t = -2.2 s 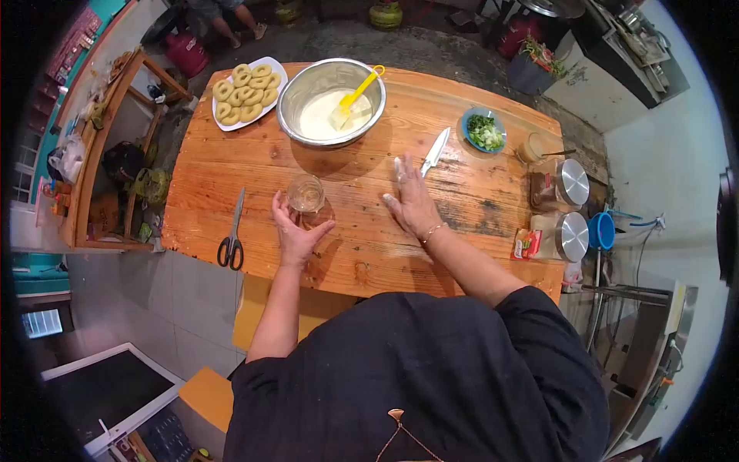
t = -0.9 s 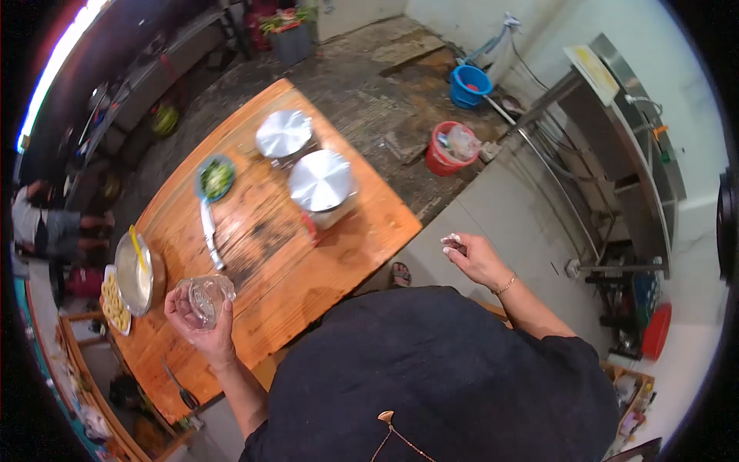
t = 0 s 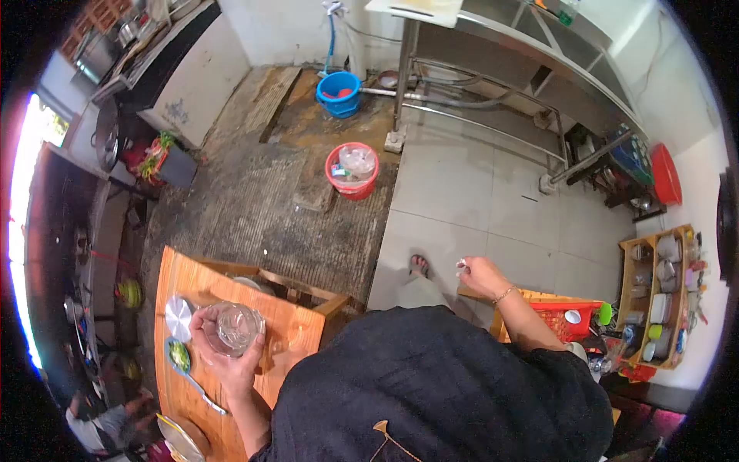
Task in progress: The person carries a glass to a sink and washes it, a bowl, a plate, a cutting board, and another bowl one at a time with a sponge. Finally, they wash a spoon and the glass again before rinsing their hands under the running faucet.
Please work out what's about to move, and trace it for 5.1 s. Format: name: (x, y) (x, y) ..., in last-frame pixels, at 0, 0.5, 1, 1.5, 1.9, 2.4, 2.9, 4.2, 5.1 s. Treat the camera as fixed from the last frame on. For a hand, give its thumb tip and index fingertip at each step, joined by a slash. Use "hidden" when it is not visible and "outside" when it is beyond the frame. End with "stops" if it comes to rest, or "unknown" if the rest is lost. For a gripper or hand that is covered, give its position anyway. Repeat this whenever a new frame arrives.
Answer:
clear drinking glass: (237, 327) (390, 117) (456, 18) outside (518, 5) (503, 8) (493, 7) stops
left hand: (258, 336)/(203, 309) (409, 132)/(364, 93) (470, 34)/(451, 7) (512, 4)/outside (525, 9)/(507, 2) (512, 6)/(499, 9) outside/(493, 7) (506, 7)/(490, 5) (504, 8)/(488, 6)
right hand: (461, 275)/(461, 267) (531, 159)/(530, 157) (540, 102)/(538, 103) (554, 26)/(550, 27) (500, 16)/(501, 19) (489, 27)/(488, 27) (495, 22)/(494, 22) outside outside/(535, 0)

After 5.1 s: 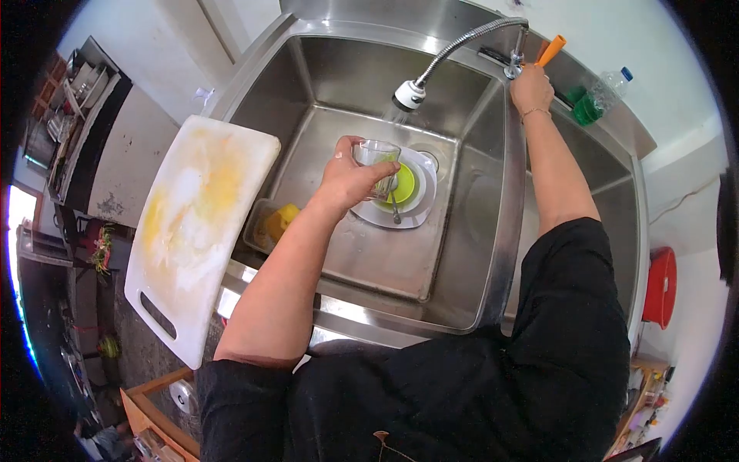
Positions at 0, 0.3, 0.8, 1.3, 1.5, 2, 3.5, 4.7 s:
clear drinking glass: (376, 167) (362, 158) (350, 162) (360, 161) (363, 159) (360, 157) hidden (392, 181)
yellow sponge: (281, 221) (281, 221) (281, 221) (263, 225) (255, 237) (261, 222) (356, 173) (399, 210)
left hand: (394, 168)/(362, 148) (377, 161)/(340, 141) (364, 175)/(329, 146) (369, 179)/(336, 148) (370, 180)/(338, 148) (370, 175)/(337, 145) (390, 156)/(407, 159) (387, 153)/(386, 161)
right hand: (524, 73)/(526, 74) (510, 89)/(513, 88) (375, 201)/(373, 198) (278, 241)/(267, 220) (265, 248)/(262, 221) (271, 236)/(268, 227) (358, 178)/(374, 162) (387, 186)/(393, 187)

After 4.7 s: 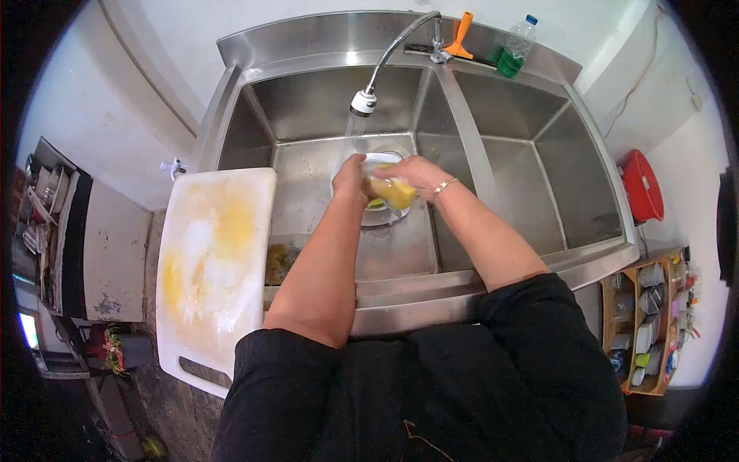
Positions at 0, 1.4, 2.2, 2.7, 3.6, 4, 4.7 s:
clear drinking glass: (374, 178) (364, 192) (356, 171) (350, 158) (367, 138) (363, 138) (364, 129)
yellow sponge: (394, 191) hidden hidden (361, 158) (376, 144) (366, 146) (366, 136)
left hand: (363, 156)/(363, 164) (360, 169)/(365, 176) (340, 151)/(353, 152) (341, 146)/(340, 156) (361, 123)/(363, 132) (353, 126)/(358, 131) (353, 122)/(366, 124)
right hand: (376, 176)/(380, 179) (365, 211)/(360, 196) (352, 163)/(351, 149) (359, 151)/(364, 145) (365, 133)/(365, 127) (363, 136)/(366, 134) (370, 138)/(377, 130)

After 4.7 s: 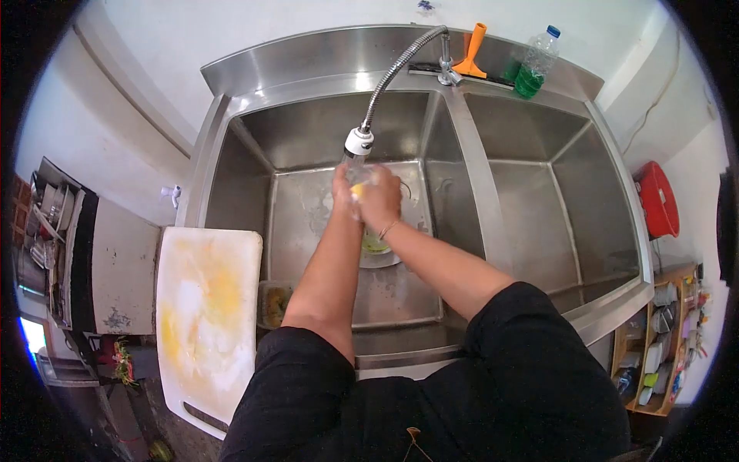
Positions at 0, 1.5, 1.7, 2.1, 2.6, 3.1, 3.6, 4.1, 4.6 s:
clear drinking glass: (357, 180) hidden hidden hidden hidden (388, 296) stops
yellow sponge: (359, 191) (380, 275) (395, 287) (405, 286) (401, 276) (376, 193) hidden hidden hidden
small green bowl: (375, 239) (375, 239) (374, 229) (372, 229) (356, 189) (354, 195) (373, 187) (370, 201) (365, 200)
left hand: (349, 161)/(365, 163) (350, 201)/(345, 205) (363, 217)/(346, 209) (355, 225)/(348, 211) (358, 198)/(343, 179) (352, 179)/(357, 180) (363, 179)/(370, 186) (362, 197)/(360, 202) (353, 196)/(355, 199)
right hand: (368, 182)/(377, 170) (363, 270)/(365, 266) (375, 308)/(373, 303) (386, 318)/(381, 311) (388, 314)/(377, 306) (371, 166)/(375, 174) (356, 203)/(362, 198) (355, 219)/(358, 216) (347, 219)/(346, 214)

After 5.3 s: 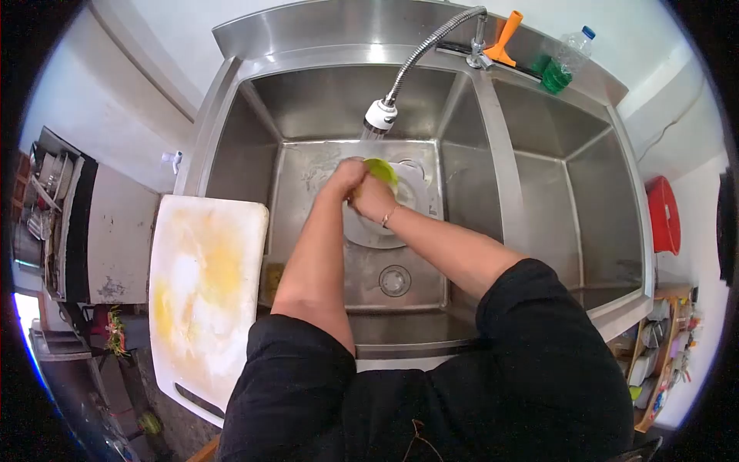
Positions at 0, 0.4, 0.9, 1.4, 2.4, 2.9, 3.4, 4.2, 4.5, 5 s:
yellow sponge: hidden (372, 188) (358, 166) (389, 144) (402, 173) (361, 166) (358, 174) (352, 188) (387, 159) (390, 161)
small green bowl: (378, 176) (355, 186) (358, 185) (374, 173) (369, 179) (384, 150) (382, 164) (356, 176) (362, 179) (365, 182)
left hand: (364, 168)/(364, 170) (350, 158)/(364, 167) (349, 156)/(361, 160) (364, 146)/(366, 150) (367, 139)/(376, 151) (359, 139)/(380, 144) (375, 143)/(382, 158) (355, 167)/(363, 175) (351, 146)/(364, 155) (369, 155)/(368, 163)
right hand: (359, 202)/(357, 198) (345, 186)/(346, 182) (357, 168)/(365, 154) (383, 144)/(380, 145) (372, 150)/(367, 155) (356, 151)/(358, 148) (362, 197)/(359, 173) (368, 206)/(360, 192) (364, 156)/(366, 155) (384, 159)/(392, 155)

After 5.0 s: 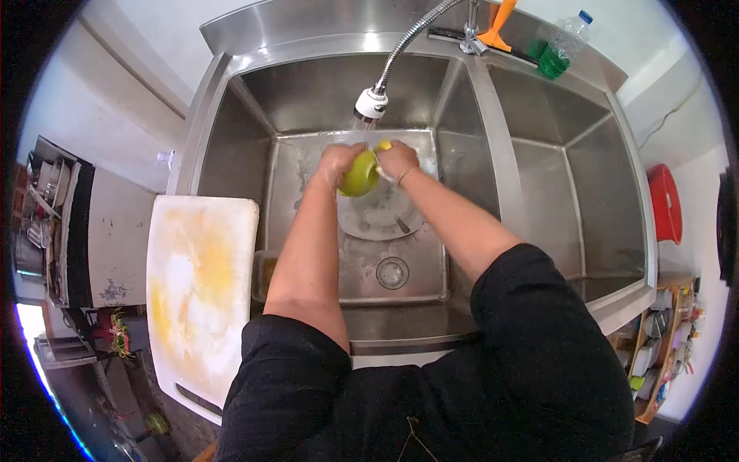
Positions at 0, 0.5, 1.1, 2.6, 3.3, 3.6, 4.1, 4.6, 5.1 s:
yellow sponge: (383, 151) (384, 176) (384, 205) (394, 171) (365, 175) (367, 222) (430, 191) (408, 212) (403, 181)
small green bowl: (359, 173) (368, 257) (358, 263) stops
metal spoon: (400, 222) hidden hidden (378, 173) (347, 151) (311, 186) (312, 201) (314, 216) hidden
round white bowl: (381, 201) (381, 201) (381, 201) (381, 201) (381, 201) (381, 201) (378, 199) (376, 203) (360, 166)
left hand: (363, 145)/(362, 154) (368, 258)/(362, 246) (361, 198)/(370, 209) (375, 174)/(375, 178) (353, 159)/(352, 158) (314, 167)/(316, 170) (341, 242)/(337, 247) (351, 218)/(345, 213) (347, 167)/(325, 167)
right hand: (378, 149)/(386, 145) (389, 213)/(391, 202) (361, 210)/(364, 209) (378, 150)/(384, 151) (353, 139)/(350, 151) (336, 203)/(350, 204) (399, 183)/(402, 169) (404, 185)/(406, 185) (390, 179)/(392, 179)

